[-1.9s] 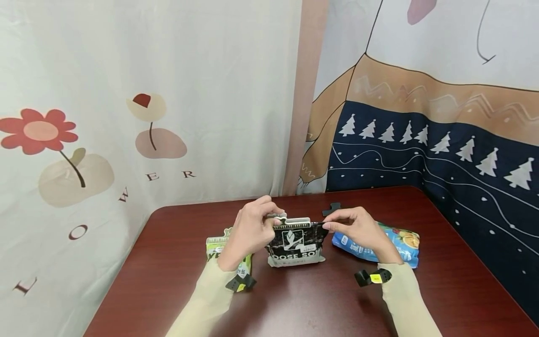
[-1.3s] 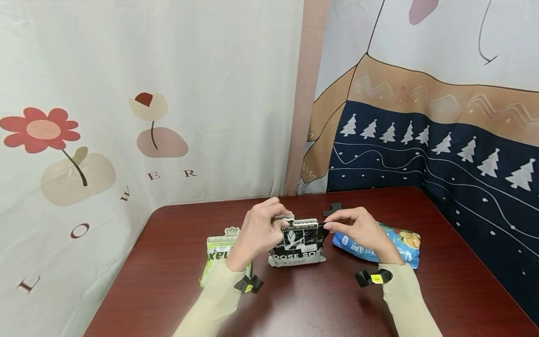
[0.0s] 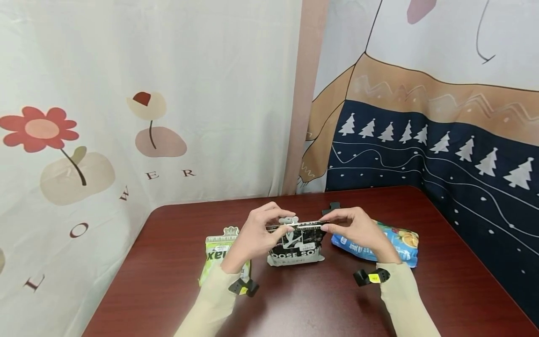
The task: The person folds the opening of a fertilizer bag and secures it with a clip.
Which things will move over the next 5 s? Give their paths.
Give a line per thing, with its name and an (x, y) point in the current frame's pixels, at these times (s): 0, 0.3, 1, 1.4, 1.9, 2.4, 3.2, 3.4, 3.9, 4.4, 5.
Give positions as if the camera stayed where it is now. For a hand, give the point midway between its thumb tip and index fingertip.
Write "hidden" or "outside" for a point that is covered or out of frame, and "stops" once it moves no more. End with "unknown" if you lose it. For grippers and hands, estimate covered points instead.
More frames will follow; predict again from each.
black and white loose soil bag: (296, 246) (295, 245) (293, 245) (292, 245) (292, 246) (289, 248) (289, 255) stops
left hand: (288, 224) (278, 225) (257, 234) (257, 231) (256, 225) (254, 224) (254, 228) (255, 231) (256, 236) (255, 236) (259, 229)
right hand: (314, 225) (313, 225) (312, 227) (311, 225) (309, 222) (306, 220) (306, 226) stops

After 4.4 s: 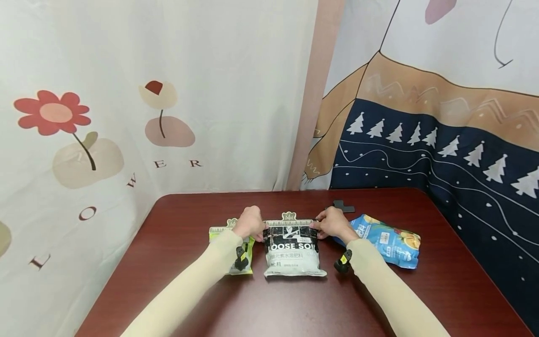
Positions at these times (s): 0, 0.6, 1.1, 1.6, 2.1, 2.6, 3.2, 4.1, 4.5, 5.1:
blue fertilizer bag: (381, 241) (381, 241) (381, 241) (381, 241) (376, 242) (376, 242) (374, 242) (375, 241) (374, 239) (367, 237)
left hand: (258, 229) (263, 222) (289, 217) (321, 229) (343, 248) (351, 253) (352, 254) (347, 243) (343, 235) (336, 220)
right hand: (305, 223) (308, 223) (320, 218) (340, 214) (358, 217) (364, 221) (364, 220) (368, 212) (375, 208) (382, 216)

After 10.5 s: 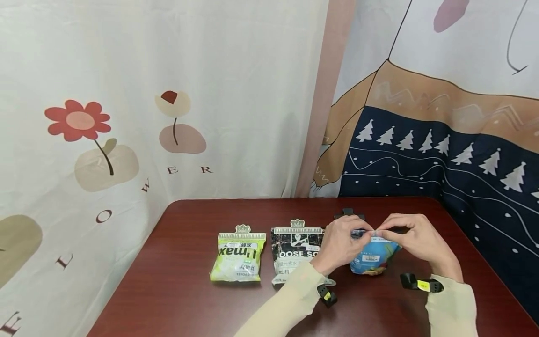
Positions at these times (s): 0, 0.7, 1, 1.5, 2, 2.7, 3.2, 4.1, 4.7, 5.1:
left hand: (366, 234) (363, 234) (364, 234) (359, 234) (359, 234) (353, 234) (350, 234) (345, 234) (343, 234) (340, 228)
right hand: (369, 232) (376, 232) (376, 233) (378, 233) (381, 232) (388, 232) (388, 232) (397, 234) stops

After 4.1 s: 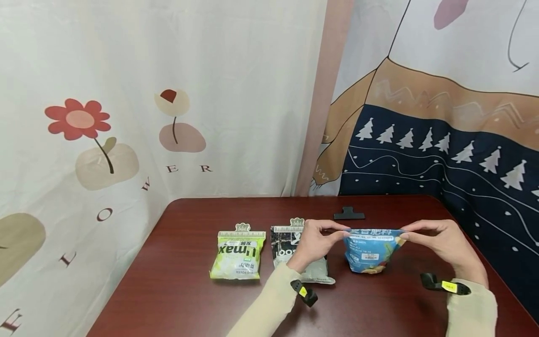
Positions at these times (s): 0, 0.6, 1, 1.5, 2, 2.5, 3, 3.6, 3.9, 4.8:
left hand: (344, 232) (342, 232) (339, 226) (341, 215) (343, 214) (343, 212) (344, 210) (339, 214) (342, 212) (348, 215)

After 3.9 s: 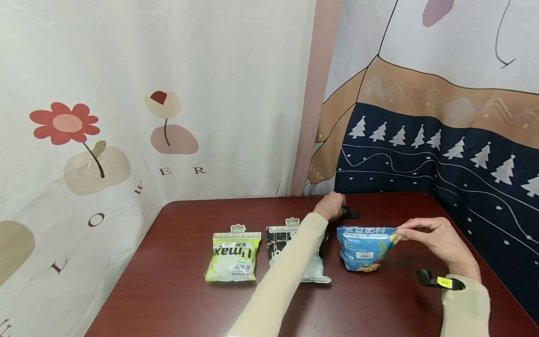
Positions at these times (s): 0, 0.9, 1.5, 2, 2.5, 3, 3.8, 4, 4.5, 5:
black bag clip: (348, 213) (350, 214) (348, 213) (347, 212) (348, 211) (353, 213) (368, 221) (371, 223) (376, 226) (378, 228)
left hand: (337, 210) (342, 214) (336, 209) (335, 207) (335, 209) (340, 211) (356, 217) (361, 219) (368, 223) (370, 226)

